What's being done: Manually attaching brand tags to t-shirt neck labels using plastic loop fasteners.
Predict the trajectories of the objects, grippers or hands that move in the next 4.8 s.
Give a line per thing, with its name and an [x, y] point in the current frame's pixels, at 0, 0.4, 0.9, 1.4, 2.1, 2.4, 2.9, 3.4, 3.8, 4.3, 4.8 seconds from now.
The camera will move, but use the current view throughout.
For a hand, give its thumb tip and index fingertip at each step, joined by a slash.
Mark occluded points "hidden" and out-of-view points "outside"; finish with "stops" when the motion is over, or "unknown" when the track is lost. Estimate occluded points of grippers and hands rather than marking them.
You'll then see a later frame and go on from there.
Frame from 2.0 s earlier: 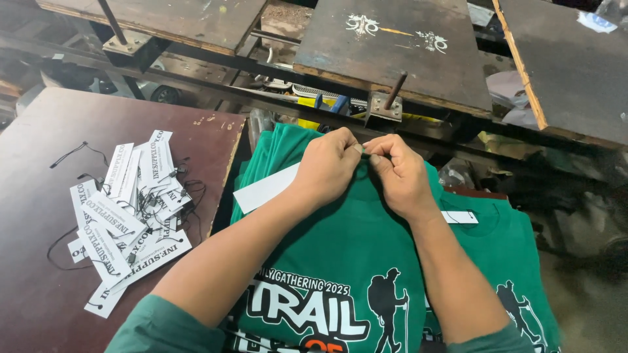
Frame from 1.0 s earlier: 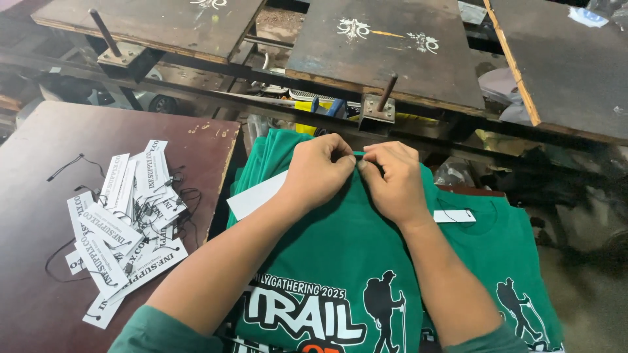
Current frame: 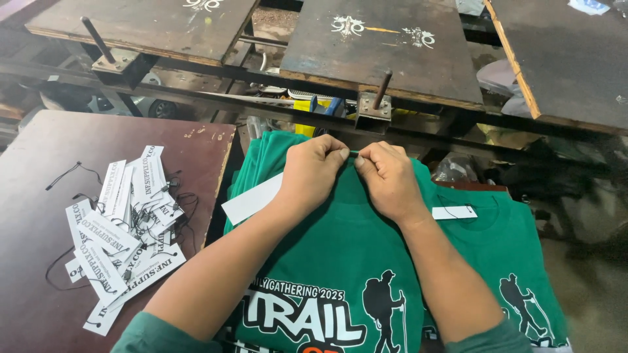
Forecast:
right hand: [357, 157]/[359, 164] [352, 159]/[354, 164] [355, 157]/[354, 164] [355, 159]/[354, 167] [358, 160]/[354, 156] [359, 158]/[355, 154] [354, 159]/[356, 156] [357, 158]/[360, 151] stops

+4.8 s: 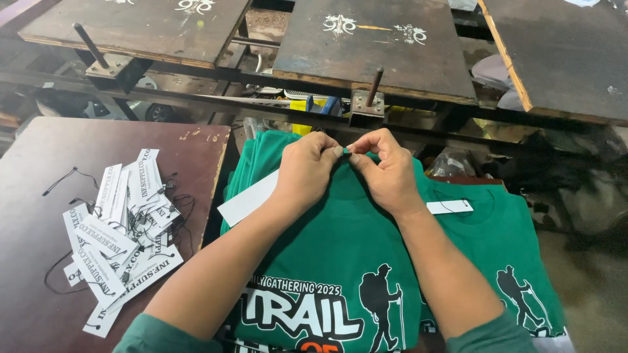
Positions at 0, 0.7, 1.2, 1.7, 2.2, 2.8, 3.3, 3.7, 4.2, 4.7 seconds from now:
right hand: [348, 154]/[355, 147] [350, 156]/[355, 150] [352, 156]/[354, 152] [355, 153]/[352, 151] stops

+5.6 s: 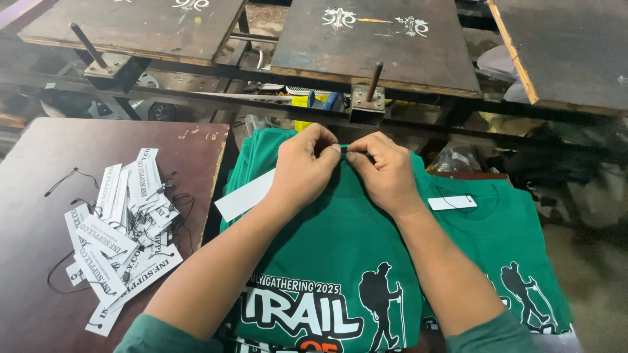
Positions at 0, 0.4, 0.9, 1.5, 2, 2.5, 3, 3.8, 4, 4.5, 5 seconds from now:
green printed t-shirt: [329, 250] [329, 250] [329, 251] [328, 251] [319, 254] [315, 253] [322, 244] [335, 251] [337, 251] [352, 271] [347, 254]
white brand tag with black loop: [247, 194] [248, 194] [248, 193] [245, 196] [238, 214] [259, 204] [366, 202] [344, 200] stops
left hand: [334, 145]/[338, 143] [335, 148]/[338, 154] [335, 149]/[335, 155] [337, 151]/[335, 156] [350, 155]/[353, 136] [339, 148]/[330, 124] [344, 166]/[337, 159] [419, 330]/[411, 302] [399, 347]/[403, 321] [401, 306]/[392, 302] outside/[414, 349]
right hand: [349, 151]/[347, 152] [348, 150]/[347, 149] [348, 154]/[346, 154] [350, 146]/[354, 160] [363, 148]/[361, 156] [449, 144]/[443, 144] [453, 183]/[454, 184] [458, 194]/[459, 193] [460, 221]/[459, 221] [485, 277]/[458, 234] [426, 178]/[421, 147]

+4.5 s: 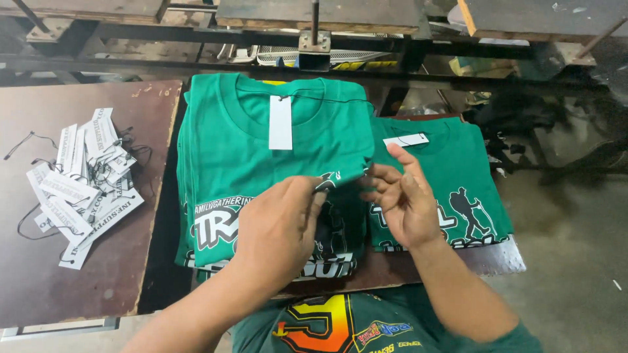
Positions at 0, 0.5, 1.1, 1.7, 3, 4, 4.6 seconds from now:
green printed t-shirt: [280, 172] [282, 166] [317, 156] [427, 177] [390, 179] hidden hidden
white brand tag with black loop: [281, 123] [279, 124] [307, 116] [421, 151] [371, 141] hidden hidden
left hand: [320, 194]/[315, 194] [332, 243]/[339, 233] [359, 237]/[378, 195] [464, 231]/[470, 202] [206, 142]/[178, 117] [86, 155]/[81, 145] [109, 148]/[104, 150]
right hand: [404, 176]/[390, 149] [356, 99]/[355, 74] [375, 96]/[384, 58] [462, 137]/[470, 110] [292, 119]/[281, 93] [125, 152]/[101, 140] [132, 148]/[113, 135]

